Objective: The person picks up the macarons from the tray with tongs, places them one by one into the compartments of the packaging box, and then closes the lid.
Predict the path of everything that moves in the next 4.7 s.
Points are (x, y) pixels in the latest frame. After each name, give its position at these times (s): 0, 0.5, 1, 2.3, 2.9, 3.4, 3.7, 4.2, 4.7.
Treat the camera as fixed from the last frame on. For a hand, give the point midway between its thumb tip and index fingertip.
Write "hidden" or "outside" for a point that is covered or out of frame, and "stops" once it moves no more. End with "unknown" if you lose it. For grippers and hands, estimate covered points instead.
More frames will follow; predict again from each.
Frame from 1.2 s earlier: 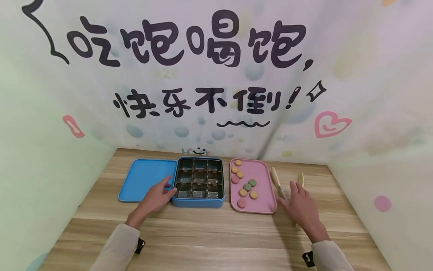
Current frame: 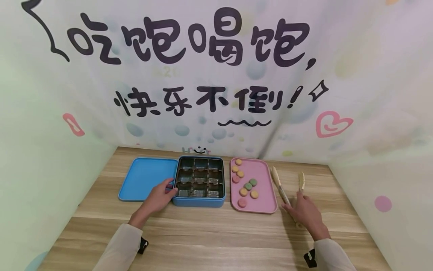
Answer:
cream-tipped metal tongs: (291, 193) (291, 193) (291, 192) (269, 179) (255, 176) (252, 175) (251, 174) (251, 173) (247, 171)
right hand: (290, 197) (291, 198) (293, 201) (275, 193) (261, 189) (258, 186) (257, 185) (257, 186) (253, 184)

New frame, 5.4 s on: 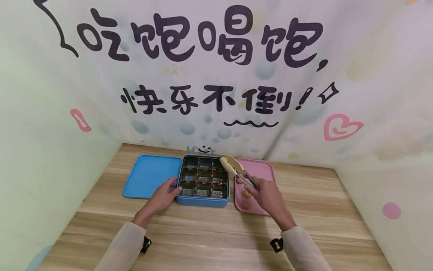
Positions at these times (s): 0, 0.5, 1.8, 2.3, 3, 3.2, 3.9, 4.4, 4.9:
cream-tipped metal tongs: (239, 172) (237, 174) (259, 179) (262, 183) (261, 182) (258, 180) (243, 181) (239, 185) (239, 184)
yellow macaron: (224, 160) hidden (218, 168) stops
yellow macaron: (245, 175) (245, 175) (245, 175) (245, 175) (246, 170) (242, 167) (227, 169) (221, 174) (218, 181)
right hand: (246, 188) (244, 189) (266, 194) (270, 197) (268, 195) (266, 194) (251, 191) (246, 199) (245, 195)

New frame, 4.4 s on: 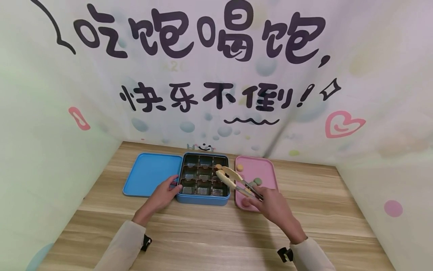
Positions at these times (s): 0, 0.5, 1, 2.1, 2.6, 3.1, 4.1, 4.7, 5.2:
cream-tipped metal tongs: (239, 183) (239, 183) (249, 178) (255, 178) (255, 177) (252, 178) (249, 189) (247, 195) (253, 189)
yellow macaron: (239, 167) (239, 167) (239, 167) (241, 166) (240, 164) (235, 163) (227, 177) (220, 190) (219, 192)
right hand: (246, 197) (246, 194) (256, 188) (264, 191) (264, 192) (260, 194) (260, 203) (256, 204) (261, 198)

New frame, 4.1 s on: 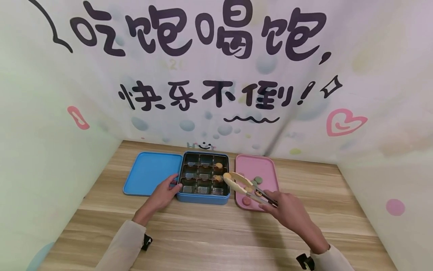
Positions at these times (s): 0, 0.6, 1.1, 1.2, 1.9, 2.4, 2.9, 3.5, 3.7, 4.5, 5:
cream-tipped metal tongs: (249, 188) (247, 195) (253, 188) (256, 188) (257, 187) (257, 187) (256, 179) (239, 171) (231, 171) (222, 172) (223, 172)
yellow macaron: (227, 176) (220, 189) stops
pink macaron: (240, 176) (240, 176) (240, 176) (240, 176) (240, 176) (242, 175) (241, 165) (225, 159) (216, 159) (209, 160) (205, 165)
right hand: (260, 203) (256, 203) (261, 197) (263, 198) (267, 201) (267, 200) (265, 195) (247, 189) (237, 186) (230, 186) (232, 187)

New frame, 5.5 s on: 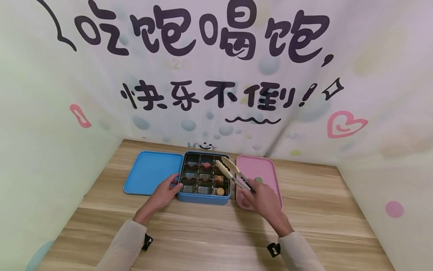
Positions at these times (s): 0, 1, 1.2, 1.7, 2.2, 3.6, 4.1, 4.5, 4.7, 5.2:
cream-tipped metal tongs: (235, 174) (272, 187) (279, 189) (278, 194) (275, 191) (268, 185) (256, 182) (243, 182) (239, 183) (233, 185)
green macaron: (258, 181) (258, 181) (258, 181) (258, 181) (257, 178) (250, 170) (235, 166) (223, 166) (219, 167) (212, 170)
right hand: (242, 189) (278, 199) (285, 202) (287, 206) (284, 204) (276, 198) (262, 195) (250, 195) (247, 193) (240, 195)

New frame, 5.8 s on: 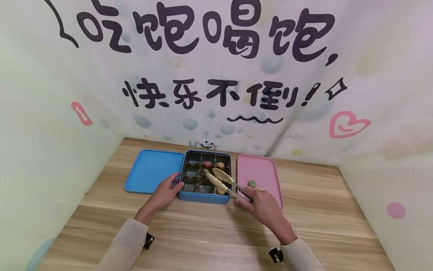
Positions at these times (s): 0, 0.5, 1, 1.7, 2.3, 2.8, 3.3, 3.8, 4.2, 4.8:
cream-tipped metal tongs: (229, 185) (235, 184) (244, 185) (263, 189) (272, 195) (271, 193) (271, 193) (263, 188) (255, 188) (248, 185)
green macaron: (252, 184) (252, 184) (252, 184) (252, 184) (252, 184) (256, 181) (254, 180) (246, 174) (238, 172) (231, 170)
right hand: (238, 196) (242, 194) (251, 197) (269, 201) (279, 204) (278, 203) (278, 203) (268, 199) (261, 200) (254, 195)

